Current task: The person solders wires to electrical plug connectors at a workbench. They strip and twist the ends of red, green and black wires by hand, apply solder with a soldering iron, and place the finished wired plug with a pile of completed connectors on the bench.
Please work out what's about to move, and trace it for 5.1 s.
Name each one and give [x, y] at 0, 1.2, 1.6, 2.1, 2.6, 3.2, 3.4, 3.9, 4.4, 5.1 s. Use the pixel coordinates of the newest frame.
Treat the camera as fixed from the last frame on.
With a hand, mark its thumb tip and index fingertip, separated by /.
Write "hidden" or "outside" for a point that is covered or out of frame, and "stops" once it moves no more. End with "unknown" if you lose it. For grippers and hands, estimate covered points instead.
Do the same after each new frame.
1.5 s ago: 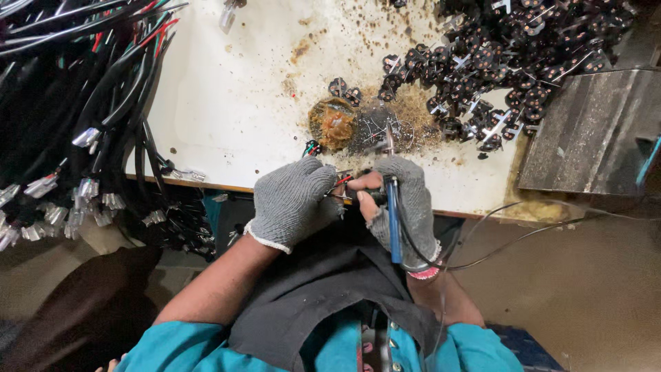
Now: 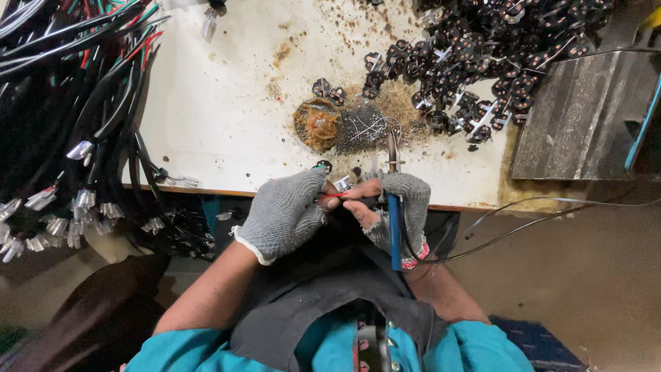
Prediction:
blue-handled soldering iron: [393, 202] [402, 247] [397, 248] [404, 191] [415, 177] [405, 211] [395, 204] [372, 175] [424, 177] [470, 170]
black cable with coloured wires and two round connectors: [315, 189] [319, 233] [312, 231] [258, 120] [269, 106] [251, 141] [243, 133] [222, 107] [282, 110] [327, 101]
left hand: [333, 203]/[330, 188] [338, 245]/[346, 232] [338, 245]/[330, 237] [291, 130]/[278, 130] [303, 117]/[291, 117] [283, 149]/[272, 149] [274, 144]/[263, 144] [259, 120]/[247, 118] [314, 119]/[305, 118] [361, 109]/[351, 108]
right hand: [347, 202]/[378, 185] [353, 246]/[358, 240] [351, 248]/[355, 242] [369, 175]/[374, 174] [374, 166]/[397, 159] [366, 195]/[373, 195] [356, 187]/[362, 188] [340, 158]/[364, 151] [388, 165]/[389, 163] [436, 156]/[436, 153]

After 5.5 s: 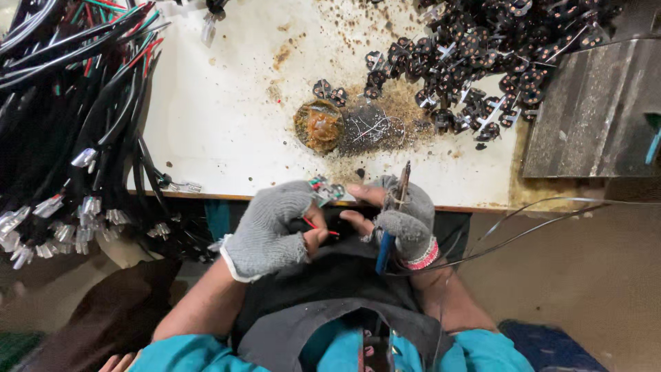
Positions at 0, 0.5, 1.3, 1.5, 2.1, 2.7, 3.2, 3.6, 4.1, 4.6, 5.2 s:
blue-handled soldering iron: [393, 217] [387, 217] [383, 218] [381, 214] [381, 214] [393, 247] [388, 251] [388, 247] [387, 248] [388, 247] [460, 216]
black cable with coloured wires and two round connectors: [302, 212] [293, 206] [311, 198] [313, 194] stops
left hand: [321, 239]/[312, 234] [319, 228]/[307, 222] [329, 213]/[324, 204] [330, 210]/[326, 199] [337, 203]/[329, 197] [339, 197]/[329, 193] [340, 193]/[326, 194] [341, 193]/[328, 195] [341, 196]/[330, 194] [341, 198]/[328, 195] [340, 196]/[325, 203]
right hand: [347, 212]/[356, 187] [363, 209]/[365, 210] [352, 206]/[351, 200] [355, 207]/[353, 192] [353, 208]/[355, 198] [369, 249]/[370, 225] [376, 252]/[361, 235] [376, 246]/[368, 236] [380, 254]/[368, 240] [376, 255]/[365, 237] [413, 203]/[426, 191]

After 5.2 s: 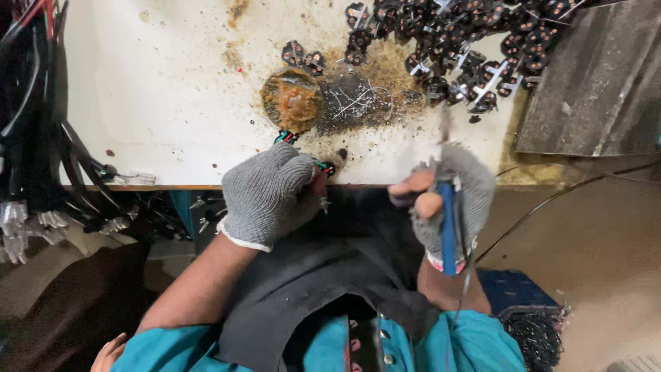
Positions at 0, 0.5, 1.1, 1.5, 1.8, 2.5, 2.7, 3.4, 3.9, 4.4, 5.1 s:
blue-handled soldering iron: [446, 191] [479, 123] [423, 189] [399, 183] [397, 190] [396, 189] [393, 192] [384, 194] [393, 178] [375, 193] [376, 181]
round black plug connector: hidden hidden [369, 164] [358, 157] [356, 162] [355, 160] [351, 165] [345, 170] [352, 160] [344, 172] [343, 152]
round black plug connector: hidden hidden [359, 164] [346, 155] [346, 159] [345, 157] [343, 160] [329, 129] stops
left hand: [321, 173]/[304, 183] [322, 175]/[306, 183] [321, 174]/[305, 181] [320, 175]/[304, 182] [322, 174]/[305, 181] [320, 175]/[304, 180] [321, 174]/[305, 181] [323, 168]/[308, 171] [318, 182]/[306, 183] [313, 177]/[306, 175] [302, 186]/[302, 168]
right hand: [398, 178]/[411, 165] [436, 110]/[478, 102] [372, 179]/[389, 159] [368, 168]/[371, 163] [368, 170]/[374, 175] [380, 166]/[380, 149] [366, 174]/[371, 183] [354, 191]/[347, 177] [350, 172]/[373, 167] [345, 181]/[344, 174] [341, 170]/[344, 165]

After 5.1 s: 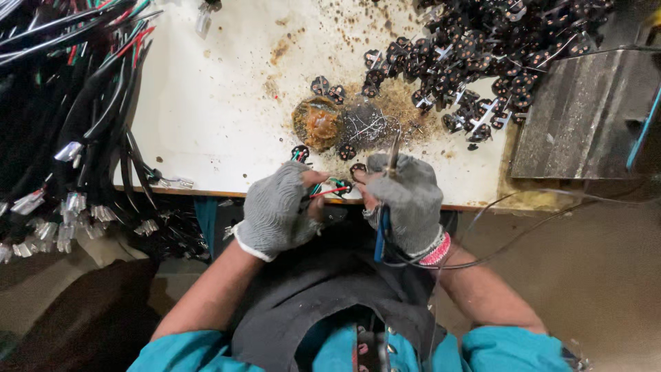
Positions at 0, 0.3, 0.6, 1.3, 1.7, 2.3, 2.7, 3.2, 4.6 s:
blue-handled soldering iron: [387, 196] [394, 216] [410, 212] [384, 195] [387, 190] [417, 211] [399, 203] [396, 211] [398, 205]
black cable with coloured wires and two round connectors: [310, 190] [336, 221] [346, 215] hidden hidden hidden hidden hidden hidden
black cable with red, green and black wire ends: hidden hidden hidden hidden [131, 104] [316, 218] [315, 207] [314, 203] [313, 209]
left hand: [320, 200]/[322, 183] [340, 256]/[353, 237] [332, 236]/[335, 209] [315, 198]/[318, 197] [128, 133]/[115, 124] [304, 233]/[309, 220] [334, 210]/[330, 201] [322, 224]/[325, 204] [331, 218]/[328, 206]
right hand: [356, 186]/[360, 181] [367, 221]/[364, 198] [369, 222]/[372, 201] [365, 187]/[359, 179] [357, 180]/[371, 177] [365, 209]/[368, 199] [346, 199]/[349, 197] [353, 203]/[355, 201] [355, 205]/[391, 188]

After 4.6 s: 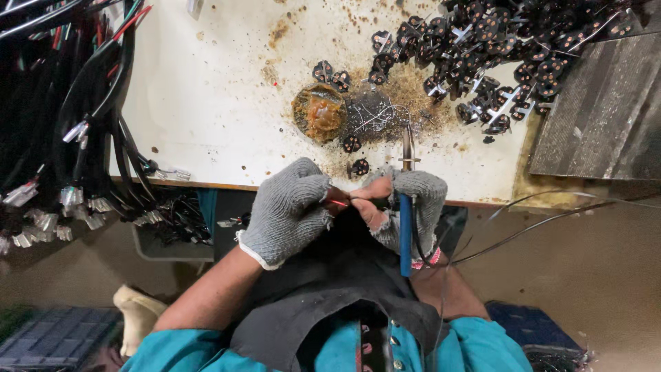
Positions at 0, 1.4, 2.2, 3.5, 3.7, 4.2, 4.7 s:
blue-handled soldering iron: [405, 200] [391, 193] [396, 216] [389, 229] [390, 229] [400, 231] [388, 232]
black cable with red, green and black wire ends: [315, 203] [252, 139] [315, 187] stops
round black plug connector: [360, 166] [358, 173] [347, 177] stops
left hand: [334, 212]/[332, 199] [289, 138]/[275, 139] [333, 199]/[324, 186] [340, 192]/[330, 181] stops
right hand: [360, 198]/[398, 182] [358, 183]/[369, 180] [374, 237]/[380, 196] [373, 225]/[366, 212] [375, 224]/[366, 210] [383, 225]/[379, 210] [377, 227]/[367, 217]

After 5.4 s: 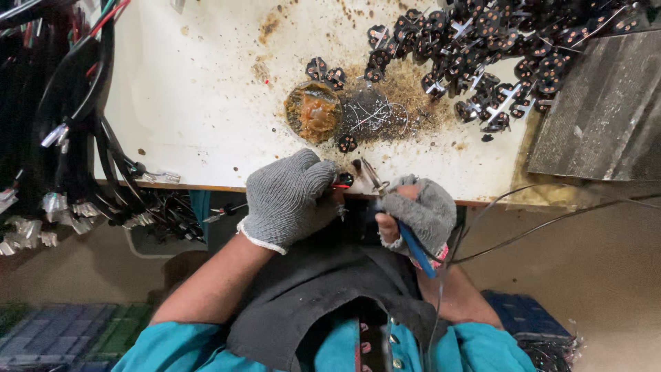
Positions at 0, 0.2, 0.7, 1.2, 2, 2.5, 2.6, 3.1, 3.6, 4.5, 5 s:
blue-handled soldering iron: [399, 219] [417, 209] [390, 186] [391, 193] [398, 201] [401, 194] [399, 193] [400, 204] [403, 212] [404, 185] [402, 187]
black cable with red, green and black wire ends: [316, 187] [316, 188] [318, 186] [314, 189] [318, 194] [317, 195] [317, 196] [315, 200] [297, 206] [259, 115] [260, 117]
round black plug connector: [345, 179] [345, 180] [346, 177] [344, 171] [341, 161] [338, 162] [338, 163] [331, 162] [321, 166] [271, 72] [269, 74]
left hand: [336, 194]/[327, 183] [338, 194]/[327, 185] [337, 191]/[327, 182] [342, 202]/[329, 183] [332, 202]/[328, 197] [329, 206]/[334, 196] [329, 210]/[334, 196] [342, 209]/[337, 200] [321, 205]/[307, 205] [288, 119]/[275, 120] [288, 119]/[276, 119]
right hand: [378, 214]/[383, 198] [380, 200]/[384, 180] [358, 180]/[361, 171] [344, 188]/[360, 181] [347, 200]/[369, 188] [353, 199]/[386, 186] [349, 197]/[367, 193] [353, 208]/[380, 195] [360, 213]/[373, 192] [365, 170]/[382, 167] [362, 173]/[376, 173]

